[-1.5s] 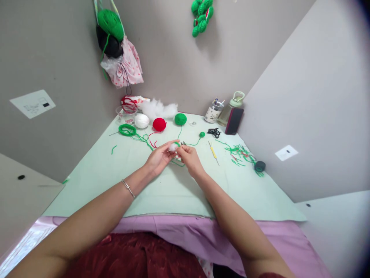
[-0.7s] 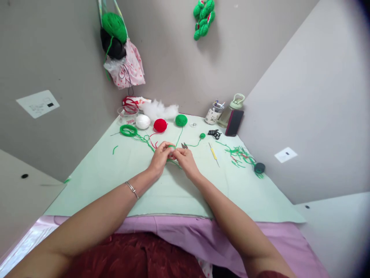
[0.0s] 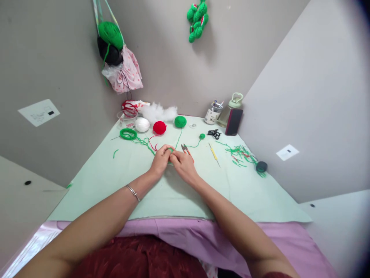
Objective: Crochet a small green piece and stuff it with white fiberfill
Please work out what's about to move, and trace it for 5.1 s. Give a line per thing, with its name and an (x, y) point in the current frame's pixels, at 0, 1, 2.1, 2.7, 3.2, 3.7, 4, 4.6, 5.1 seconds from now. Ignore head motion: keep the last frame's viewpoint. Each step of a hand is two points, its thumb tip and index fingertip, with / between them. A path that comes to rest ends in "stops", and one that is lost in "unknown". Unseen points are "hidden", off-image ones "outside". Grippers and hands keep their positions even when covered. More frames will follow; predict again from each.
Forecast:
right hand: (171, 156)/(174, 163) (170, 155)/(173, 163) (168, 156)/(167, 161) (172, 148)/(176, 158) (175, 148)/(177, 159) (170, 154)/(172, 161) (174, 150)/(176, 159) (171, 154)/(172, 160) (172, 153)/(176, 158)

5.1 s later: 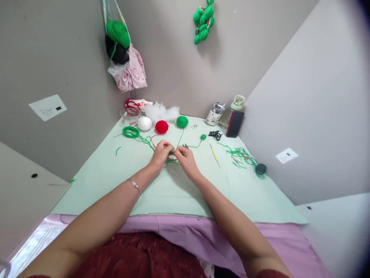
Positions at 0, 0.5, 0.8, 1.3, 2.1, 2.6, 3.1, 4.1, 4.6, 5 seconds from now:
small green crochet piece: (173, 151) (177, 151) (173, 149) (172, 147) (173, 148) (162, 139) stops
left hand: (174, 142)/(174, 140) (180, 147)/(180, 147) (177, 145)/(177, 143) (174, 142)/(173, 139) (175, 144)/(176, 143) (167, 137)/(168, 136) unknown
right hand: (175, 152)/(178, 157) (179, 151)/(181, 156) (178, 151)/(180, 156) (174, 152)/(175, 158) (172, 155)/(172, 161) (181, 148)/(177, 154) (186, 151)/(177, 156) (174, 155)/(174, 157) (172, 158)/(169, 163) (173, 192)/(171, 200)

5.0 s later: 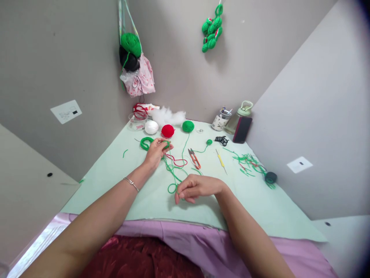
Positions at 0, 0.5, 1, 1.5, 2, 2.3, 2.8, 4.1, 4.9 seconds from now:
small green crochet piece: (167, 144) (180, 156) (181, 156) (178, 152) (180, 154) (177, 155) (187, 162) (182, 158) (185, 158)
yellow crochet hook: (220, 160) (220, 160) (220, 160) (220, 160) (220, 160) (221, 160) (214, 148) (211, 146) (209, 146)
left hand: (167, 137)/(168, 135) (186, 155)/(181, 153) (186, 156)/(183, 153) (182, 153)/(181, 149) (184, 155)/(183, 152) (183, 157)/(181, 154) (192, 164)/(191, 162) (186, 158)/(184, 156) (189, 158)/(187, 156)
right hand: (179, 198)/(177, 206) (184, 158)/(187, 155) (191, 152)/(190, 153) (179, 163)/(180, 168) (214, 152)/(214, 150) (217, 153)/(219, 152) (212, 149)/(214, 147) (208, 146)/(206, 146) (207, 143)/(203, 146)

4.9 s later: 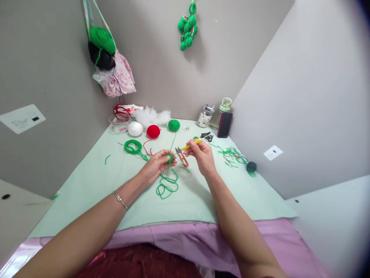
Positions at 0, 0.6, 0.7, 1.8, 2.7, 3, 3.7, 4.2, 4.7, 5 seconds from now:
small green crochet piece: (171, 158) (171, 160) (171, 160) (173, 158) (181, 168) (182, 176) (169, 185) (170, 188) (171, 189) (173, 192)
yellow crochet hook: (192, 144) (190, 146) (190, 146) (176, 164) (196, 174) (196, 185) (183, 191) (195, 191) (200, 196) (202, 184)
left hand: (174, 158)/(172, 156) (175, 158)/(173, 157) (175, 158)/(173, 157) (174, 155)/(175, 156) (144, 143)/(153, 144) (177, 184)/(177, 156) (171, 186)/(170, 175) (176, 193)/(166, 162) (177, 194)/(167, 160) (179, 197)/(171, 160)
right hand: (190, 141)/(187, 145) (189, 142)/(186, 146) (189, 142)/(185, 147) (170, 160)/(167, 155) (177, 170)/(180, 164) (183, 177)/(183, 168) (171, 181)/(172, 178) (183, 187)/(180, 185) (187, 190)/(182, 186) (195, 184)/(187, 186)

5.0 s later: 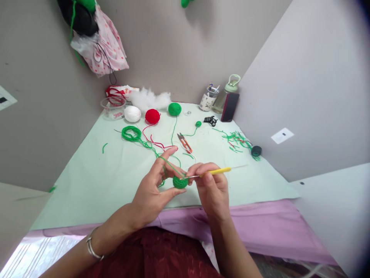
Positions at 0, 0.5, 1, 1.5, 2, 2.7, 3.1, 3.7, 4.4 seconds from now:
small green crochet piece: (180, 181) (180, 181) (183, 183) (182, 184) (180, 182) (188, 183) (185, 183) (189, 185) (188, 189)
yellow crochet hook: (215, 172) (222, 199) (220, 174) (224, 177) (228, 187) (203, 218) (230, 198) (222, 181) (216, 199)
left hand: (186, 186)/(176, 147) (187, 186)/(175, 146) (189, 190)/(180, 149) (188, 191)/(182, 151) (182, 187)/(184, 154) (190, 181)/(188, 159) (190, 183)/(184, 152) (192, 182)/(192, 158) (192, 188)/(191, 160)
right hand: (206, 172)/(197, 175) (200, 184)/(190, 181) (211, 173)/(201, 177) (211, 177)/(200, 180) (203, 187)/(191, 188) (191, 190)/(183, 194) (204, 189)/(199, 184) (205, 178)/(198, 179) (198, 180)/(192, 177)

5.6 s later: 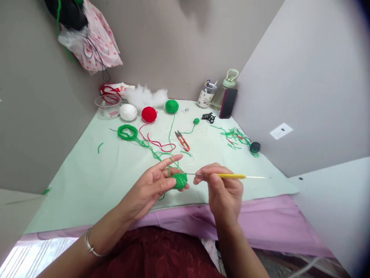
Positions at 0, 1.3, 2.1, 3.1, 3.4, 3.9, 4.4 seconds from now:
small green crochet piece: (180, 181) (179, 187) (182, 181) (185, 184) (184, 182) (184, 188) (181, 187)
yellow crochet hook: (227, 176) (222, 174) (203, 219) (218, 197) (229, 189) (223, 188) (219, 167)
left hand: (176, 179)/(181, 156) (186, 197)/(186, 156) (187, 182)/(182, 156) (188, 189)/(187, 158) (182, 184)/(186, 162) (190, 200)/(189, 162) (189, 197)/(191, 163)
right hand: (210, 173)/(202, 173) (203, 180)/(191, 185) (190, 194)/(181, 193) (194, 181)/(188, 179) (204, 182)/(198, 177) (200, 182)/(192, 182) (206, 174)/(197, 179)

